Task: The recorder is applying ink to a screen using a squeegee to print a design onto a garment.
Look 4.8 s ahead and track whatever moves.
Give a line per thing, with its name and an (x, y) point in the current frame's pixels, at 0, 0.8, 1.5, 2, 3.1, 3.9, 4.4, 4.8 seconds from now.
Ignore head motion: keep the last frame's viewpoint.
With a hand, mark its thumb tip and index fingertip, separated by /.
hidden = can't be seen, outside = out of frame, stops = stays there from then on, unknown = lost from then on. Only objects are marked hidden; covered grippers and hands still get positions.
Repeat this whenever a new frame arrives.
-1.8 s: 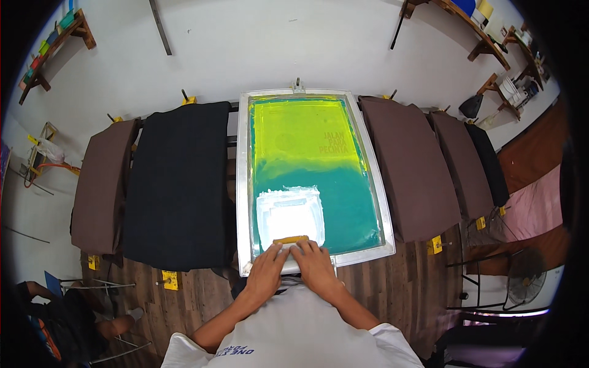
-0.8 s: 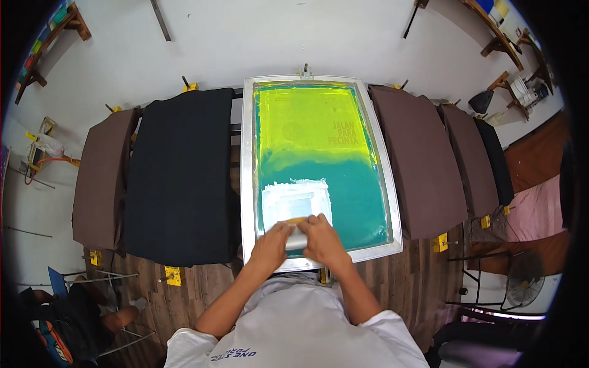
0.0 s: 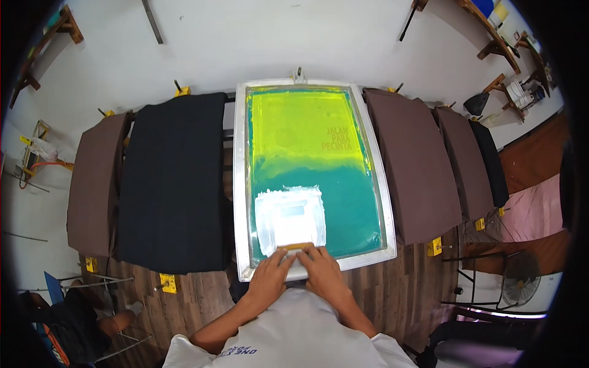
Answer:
metal-handled squeegee: (295, 258) (289, 253) (287, 256) (286, 256) (290, 233) (293, 237) (292, 249) (293, 246)
left hand: (280, 276)/(293, 254) (276, 265)/(290, 245) (273, 266)/(288, 246) (268, 273)/(284, 250) (273, 255)/(286, 230) (276, 266)/(288, 240) (275, 271)/(288, 248) (277, 271)/(288, 247)
right hand: (311, 275)/(300, 256) (305, 259)/(295, 247) (301, 261)/(292, 248) (296, 262)/(290, 249) (301, 246)/(293, 231) (304, 256)/(295, 238) (305, 264)/(295, 249) (304, 260)/(296, 245)

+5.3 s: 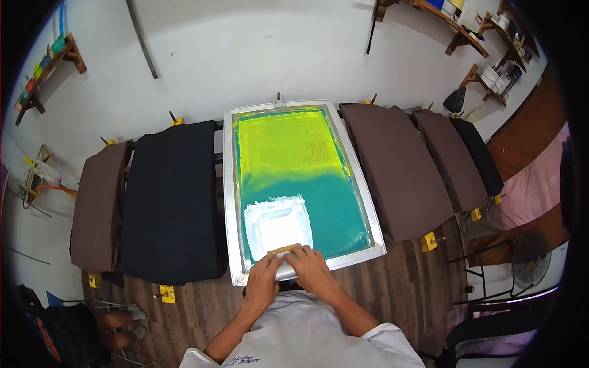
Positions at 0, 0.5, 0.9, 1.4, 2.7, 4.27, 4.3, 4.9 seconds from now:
metal-handled squeegee: (284, 260) (278, 227) (283, 243) (279, 228) (285, 246) (280, 251) (280, 254) (288, 258)
left hand: (270, 280)/(281, 258) (265, 232)/(273, 219) (269, 249)/(278, 236) (266, 237)/(276, 223) (270, 251)/(279, 240) (265, 259)/(275, 243) (265, 263)/(276, 247) (278, 271)/(279, 255)
right hand: (299, 271)/(288, 258) (293, 228)/(281, 219) (295, 247)/(286, 234) (295, 233)/(284, 225) (296, 250)/(289, 238) (291, 256)/(285, 242) (292, 260)/(286, 245) (323, 274)/(341, 262)

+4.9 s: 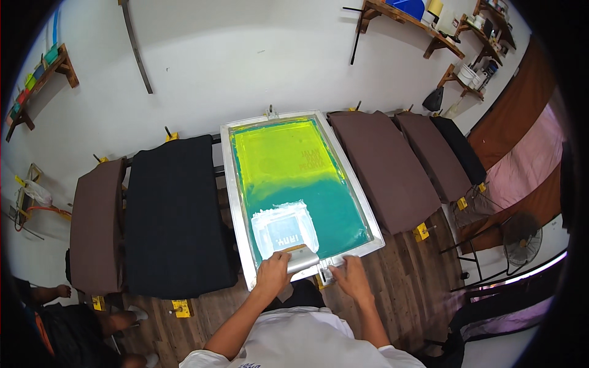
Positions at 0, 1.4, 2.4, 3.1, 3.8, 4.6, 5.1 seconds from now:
right hand: (331, 269)/(345, 257) (335, 271)/(333, 277) (335, 272)/(334, 279) (334, 273)/(334, 279) (336, 272)/(333, 278) (331, 272)/(329, 277) (331, 271)/(328, 276)

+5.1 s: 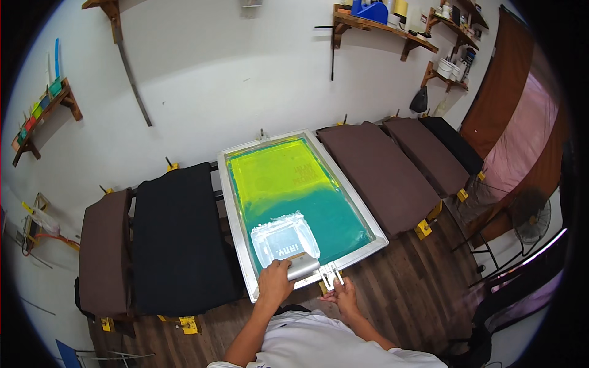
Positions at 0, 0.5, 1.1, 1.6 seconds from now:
left hand: (292, 281)/(289, 264) (291, 283)/(290, 267) (283, 280)/(288, 264) (280, 272)/(286, 256)
right hand: (335, 278)/(334, 284) (339, 279)/(333, 285) (310, 273)/(299, 263) (306, 266)/(296, 253)

